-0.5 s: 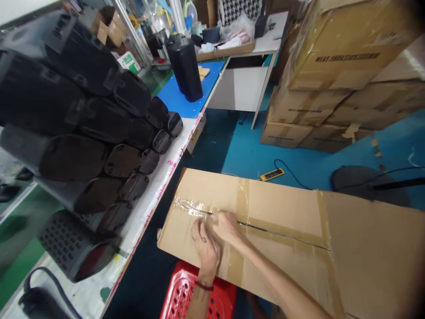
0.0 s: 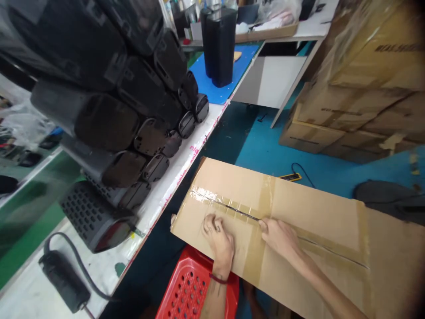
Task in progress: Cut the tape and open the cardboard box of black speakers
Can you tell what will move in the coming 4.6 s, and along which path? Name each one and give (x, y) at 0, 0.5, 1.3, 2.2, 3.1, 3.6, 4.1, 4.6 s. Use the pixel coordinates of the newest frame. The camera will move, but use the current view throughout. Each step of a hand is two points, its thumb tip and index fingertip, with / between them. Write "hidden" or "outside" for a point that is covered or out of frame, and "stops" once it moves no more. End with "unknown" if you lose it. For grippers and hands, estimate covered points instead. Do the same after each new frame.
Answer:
brown cardboard box of speakers: (266, 232) (263, 225) (261, 220) (263, 221) (257, 215) (263, 222) (262, 230) (258, 218)
thin metal cutting tool: (257, 220) (227, 207) (231, 209) (232, 210) (231, 209) (225, 205) (199, 200) (212, 197)
left hand: (220, 231)/(224, 222) (179, 213)/(180, 218) (181, 217)/(183, 222) (181, 217)/(183, 223) (181, 218)/(185, 223) (181, 215)/(185, 221) (181, 217)/(182, 215) (182, 216)/(186, 219)
right hand: (260, 226)/(266, 230) (225, 211)/(232, 213) (231, 210)/(234, 216) (233, 213)/(237, 215) (228, 211)/(232, 214) (228, 209)/(234, 210) (201, 201)/(207, 202) (215, 200)/(222, 202)

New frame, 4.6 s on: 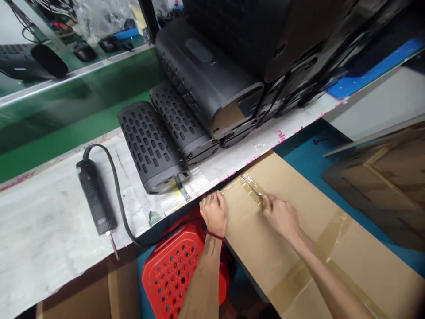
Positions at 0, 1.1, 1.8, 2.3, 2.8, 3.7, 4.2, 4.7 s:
brown cardboard box of speakers: (315, 248) (313, 239) (311, 244) (306, 240) (315, 259) (307, 267) (299, 257) (274, 249)
thin metal cutting tool: (258, 194) (257, 194) (247, 187) (275, 221) (318, 274) (291, 229) outside outside
left hand: (217, 194)/(217, 198) (215, 194)/(217, 200) (214, 195)/(214, 198) (213, 194)/(214, 200) (211, 191)/(212, 198) (215, 188)/(210, 194) (213, 188)/(211, 194) (213, 186)/(208, 186)
right hand: (262, 199)/(266, 204) (258, 196)/(260, 199) (250, 190)/(254, 192) (225, 175)/(230, 178) (333, 282)/(314, 279) (293, 242)/(300, 248) outside outside

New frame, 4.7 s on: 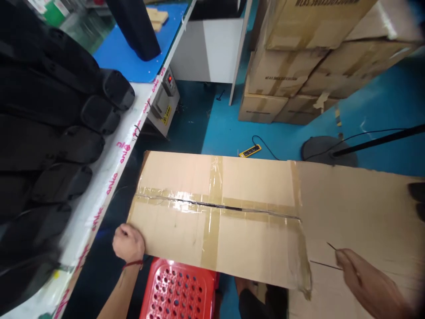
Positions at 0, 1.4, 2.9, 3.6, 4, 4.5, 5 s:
brown cardboard box of speakers: (218, 215) (215, 240) (218, 220) (211, 218) (193, 207) (199, 207) (188, 198)
thin metal cutting tool: (333, 247) (245, 212) hidden (171, 197) (153, 193) hidden hidden
left hand: (124, 222)/(125, 223) (202, 289)/(211, 280) (170, 229)/(158, 215) (138, 216)/(130, 219) (137, 217)/(141, 225) stops
right hand: (335, 252)/(334, 257) (244, 207)/(238, 213) unknown

